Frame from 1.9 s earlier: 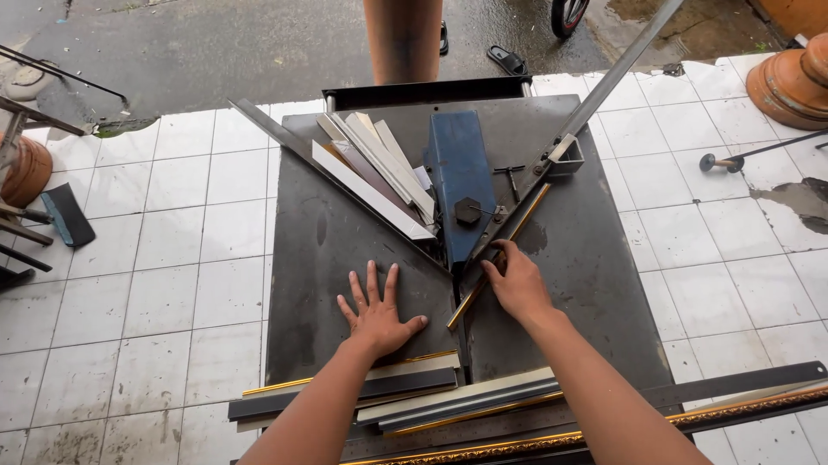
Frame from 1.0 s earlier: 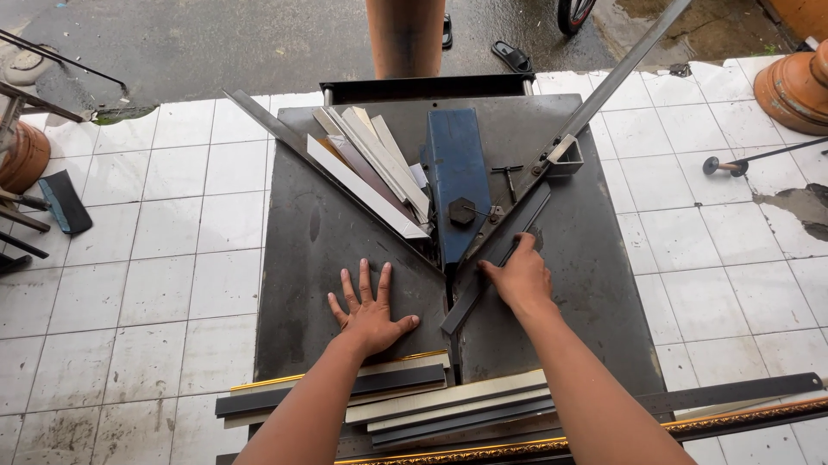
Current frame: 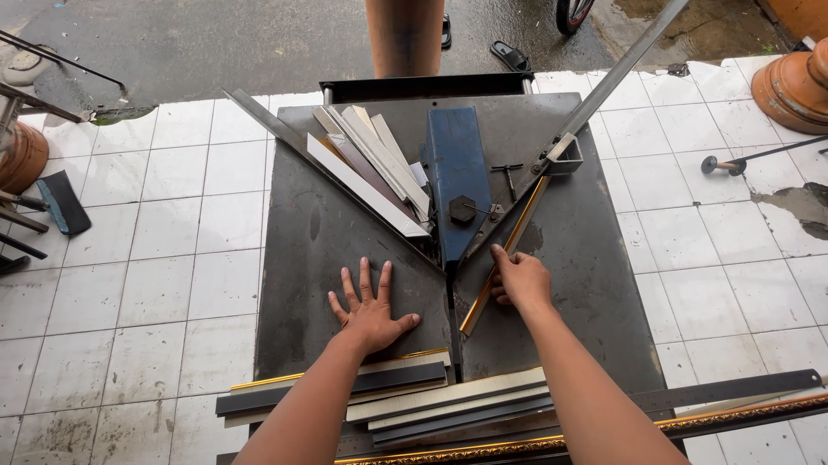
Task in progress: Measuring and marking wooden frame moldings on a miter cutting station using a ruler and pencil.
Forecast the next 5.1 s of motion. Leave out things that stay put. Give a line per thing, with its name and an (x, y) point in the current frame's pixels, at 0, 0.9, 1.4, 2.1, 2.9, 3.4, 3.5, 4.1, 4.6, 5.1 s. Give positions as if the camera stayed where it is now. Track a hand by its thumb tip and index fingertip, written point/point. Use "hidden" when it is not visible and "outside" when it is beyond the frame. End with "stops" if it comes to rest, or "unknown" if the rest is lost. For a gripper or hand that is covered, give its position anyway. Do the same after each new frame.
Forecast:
cream and black molding strip with gold edge: (505, 256) (497, 242) (497, 243) (491, 203) (503, 234) (503, 239) (504, 237) (509, 252) (500, 244) (501, 239)
small molding offcut: hidden hidden hidden (435, 267) (438, 305) (415, 298) stops
left hand: (418, 318)/(388, 264) (418, 319)/(388, 264) (418, 319)/(388, 264) (415, 274)/(385, 224) (442, 321)/(431, 307) (419, 325)/(380, 261) stops
right hand: (495, 249)/(497, 274) (483, 273)/(499, 244) (482, 275)/(497, 245) (475, 236)/(490, 208) (480, 273)/(495, 242) (490, 275)/(486, 254) (489, 276)/(487, 250) (492, 279)/(482, 277) (493, 273)/(494, 253) (486, 265)/(499, 234)

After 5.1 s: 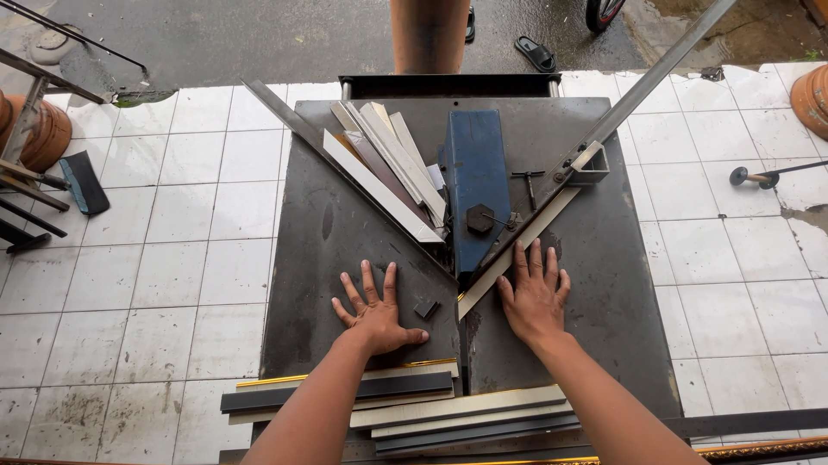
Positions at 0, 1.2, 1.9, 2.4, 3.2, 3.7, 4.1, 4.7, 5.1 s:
cream and black molding strip with gold edge: (517, 251) (516, 211) (519, 241) (520, 267) (519, 252) (517, 244) (520, 242) (519, 243) (516, 227)
left hand: (426, 339)/(391, 264) (427, 297)/(391, 227) (425, 332)/(390, 259) (425, 332)/(390, 258) (427, 331)/(390, 258) (425, 331)/(390, 258) (428, 331)/(390, 257) (426, 331)/(390, 258) (426, 313)/(390, 240)
right hand: (501, 277)/(517, 246) (487, 240)/(515, 208) (492, 279)/(511, 248) (500, 295)/(500, 282) (495, 281)/(498, 257) (484, 275)/(517, 238) (489, 268)/(521, 236) (489, 270)/(520, 238) (489, 252)/(519, 219)

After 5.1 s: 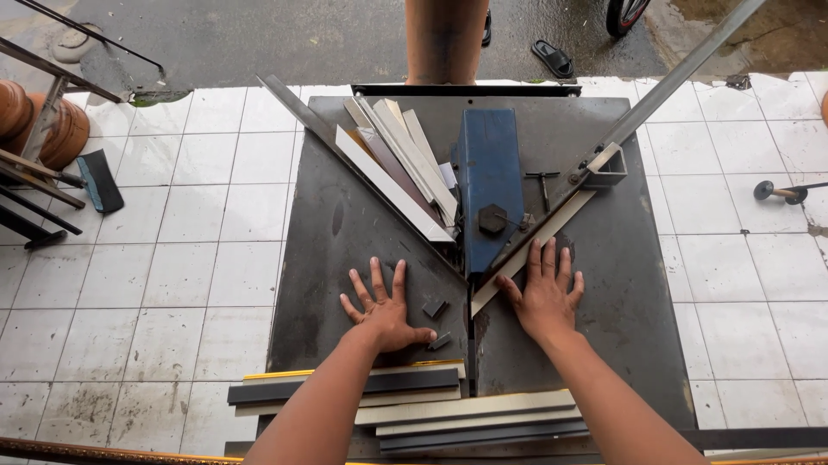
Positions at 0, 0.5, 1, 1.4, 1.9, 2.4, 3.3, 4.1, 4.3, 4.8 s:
cream and black molding strip with gold edge: (532, 251) (532, 249) (535, 267) (542, 279) (539, 278) (536, 262) (533, 266) (533, 245) (532, 259) (533, 268)
right hand: (502, 276)/(535, 243) (502, 275)/(535, 242) (505, 298)/(523, 264) (515, 315)/(504, 297) (509, 311)/(505, 299) (516, 280)/(544, 251) (509, 289)/(541, 255) (510, 268)/(542, 236) (510, 284)/(542, 250) (505, 306)/(499, 287)

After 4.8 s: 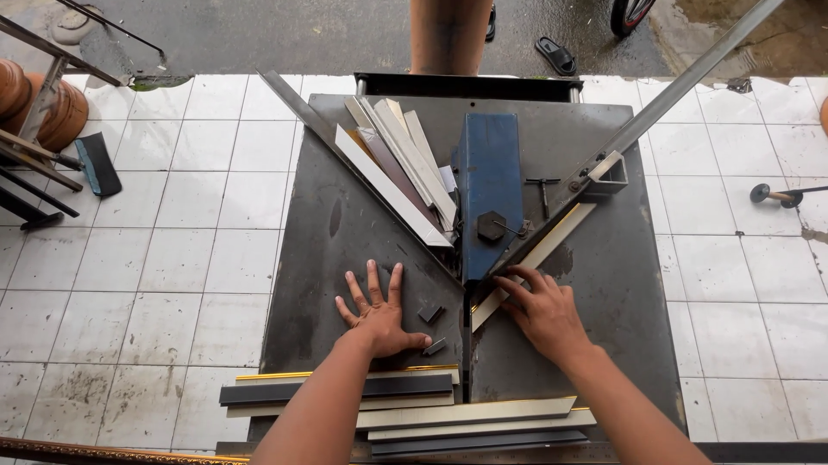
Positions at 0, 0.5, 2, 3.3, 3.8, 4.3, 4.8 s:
right hand: (502, 301)/(497, 282) (507, 306)/(504, 299) (498, 286)/(536, 254) (495, 287)/(534, 255) (499, 296)/(522, 270) (505, 315)/(502, 304) (501, 304)/(501, 291)

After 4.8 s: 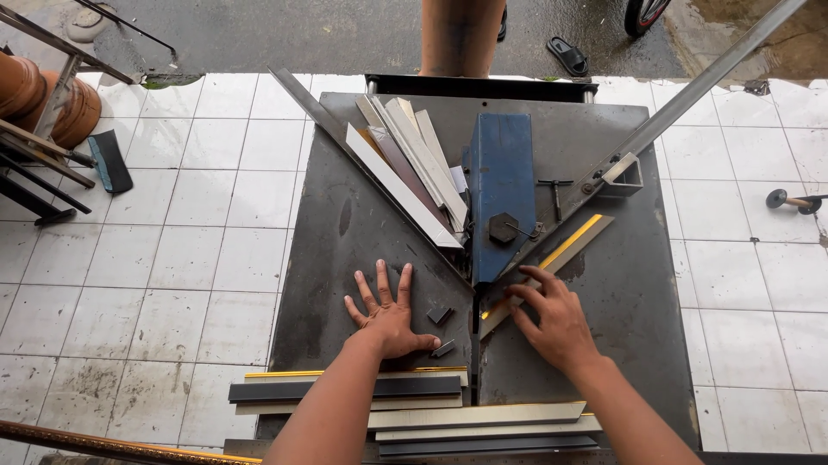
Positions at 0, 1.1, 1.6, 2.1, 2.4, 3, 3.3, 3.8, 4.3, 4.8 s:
cream and black molding strip with gold edge: (545, 274) (541, 260) (541, 261) (542, 211) (543, 232) (545, 262) (560, 253) (549, 251) (539, 259) (538, 262)
left hand: (439, 345)/(407, 266) (440, 347)/(407, 266) (439, 346)/(407, 266) (444, 293)/(412, 218) (442, 314)/(411, 238) (444, 329)/(447, 303) (599, 300)/(600, 280) (600, 258)/(566, 244) (590, 259)/(571, 256) (580, 261)/(571, 256)
right hand: (512, 307)/(512, 294) (510, 287)/(548, 256) (509, 286)/(547, 256) (513, 236)/(549, 207) (513, 257)/(550, 227) (514, 286)/(549, 255) (544, 289)/(559, 253) (560, 286)/(563, 270) (622, 155)/(623, 152) (598, 165)/(592, 166)

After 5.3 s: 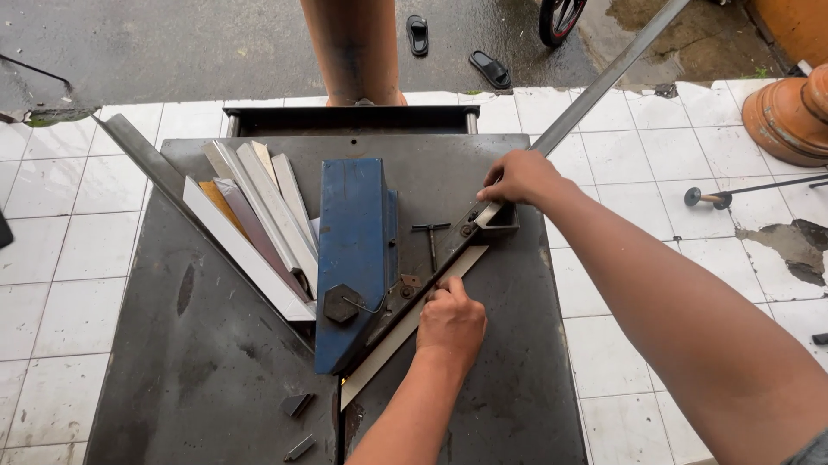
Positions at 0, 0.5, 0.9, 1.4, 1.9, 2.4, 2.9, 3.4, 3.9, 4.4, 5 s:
metal stop block: (492, 221) (486, 227) (479, 234) (479, 237) (481, 235) (482, 233) stops
right hand: (484, 195)/(486, 186) (469, 197)/(470, 184) (458, 213)/(464, 211) (455, 221)/(478, 214) (451, 226)/(477, 212) (446, 229)/(473, 214) (468, 196)/(490, 190) (471, 206)/(483, 189) (478, 198)/(481, 196) (468, 206)/(476, 192) (476, 198)/(482, 193)

